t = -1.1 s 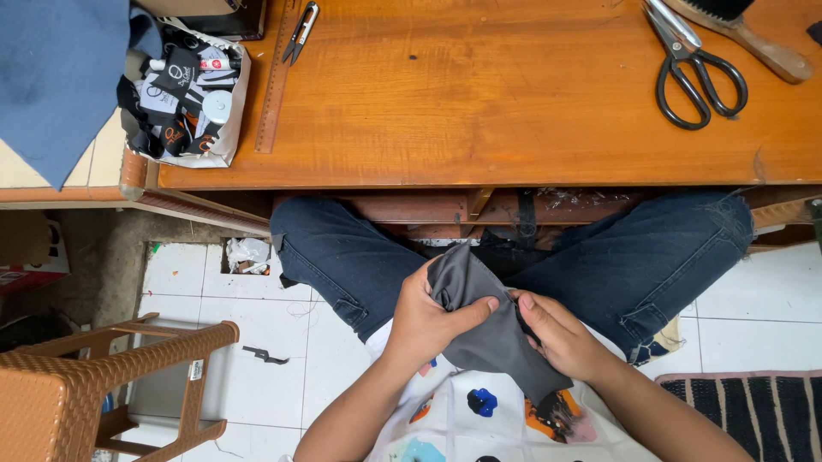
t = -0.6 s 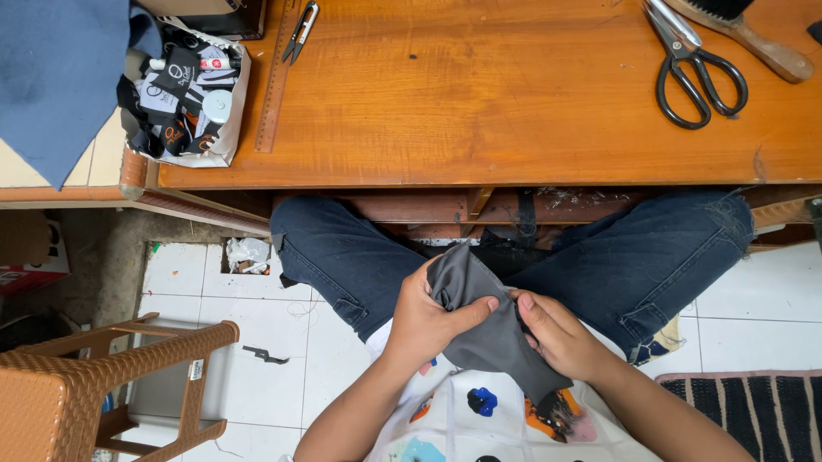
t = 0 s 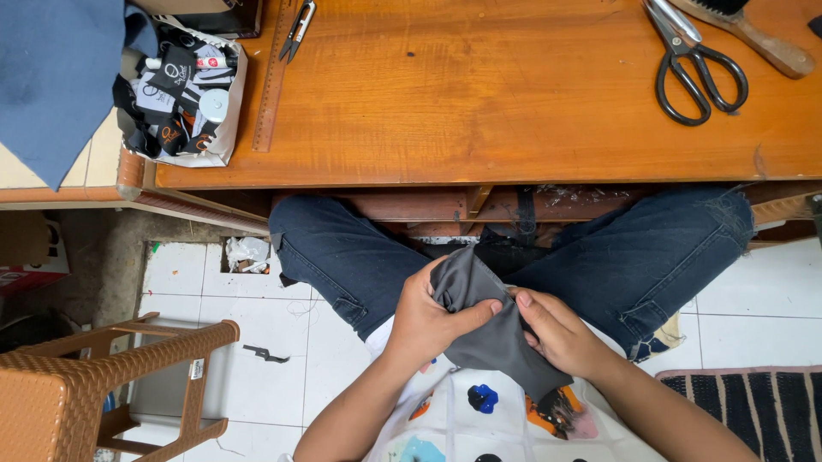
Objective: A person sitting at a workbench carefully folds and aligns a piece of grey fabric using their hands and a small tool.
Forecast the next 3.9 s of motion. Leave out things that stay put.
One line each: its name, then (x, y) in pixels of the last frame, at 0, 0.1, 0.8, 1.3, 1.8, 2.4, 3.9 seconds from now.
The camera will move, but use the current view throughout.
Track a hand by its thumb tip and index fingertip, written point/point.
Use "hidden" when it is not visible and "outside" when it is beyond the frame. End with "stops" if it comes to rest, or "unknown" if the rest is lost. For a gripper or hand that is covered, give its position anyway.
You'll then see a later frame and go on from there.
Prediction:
right hand: (519, 293)/(499, 325) (521, 293)/(493, 320) (523, 294)/(497, 322) (521, 289)/(493, 319) (526, 296)/(498, 322) (522, 284)/(483, 305) (530, 286)/(490, 310)

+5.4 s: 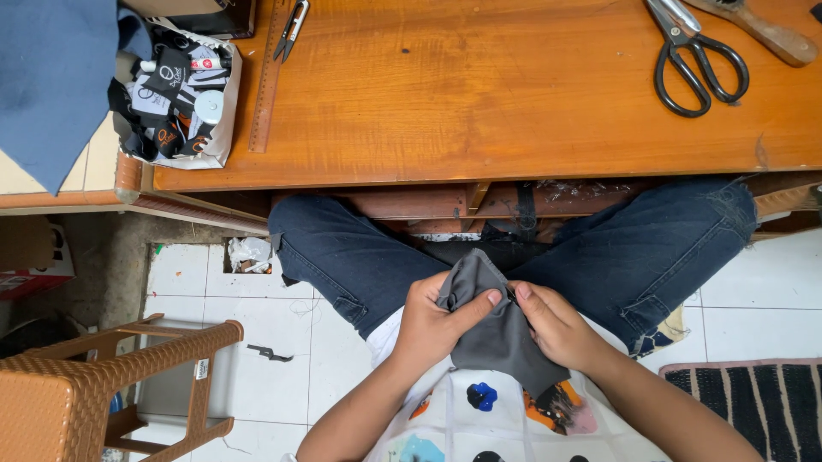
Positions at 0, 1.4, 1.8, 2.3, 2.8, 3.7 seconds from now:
right hand: (528, 285)/(494, 312) (527, 282)/(487, 305) (523, 275)/(484, 308) (519, 280)/(478, 305) (523, 280)/(483, 306) (526, 281)/(484, 298)

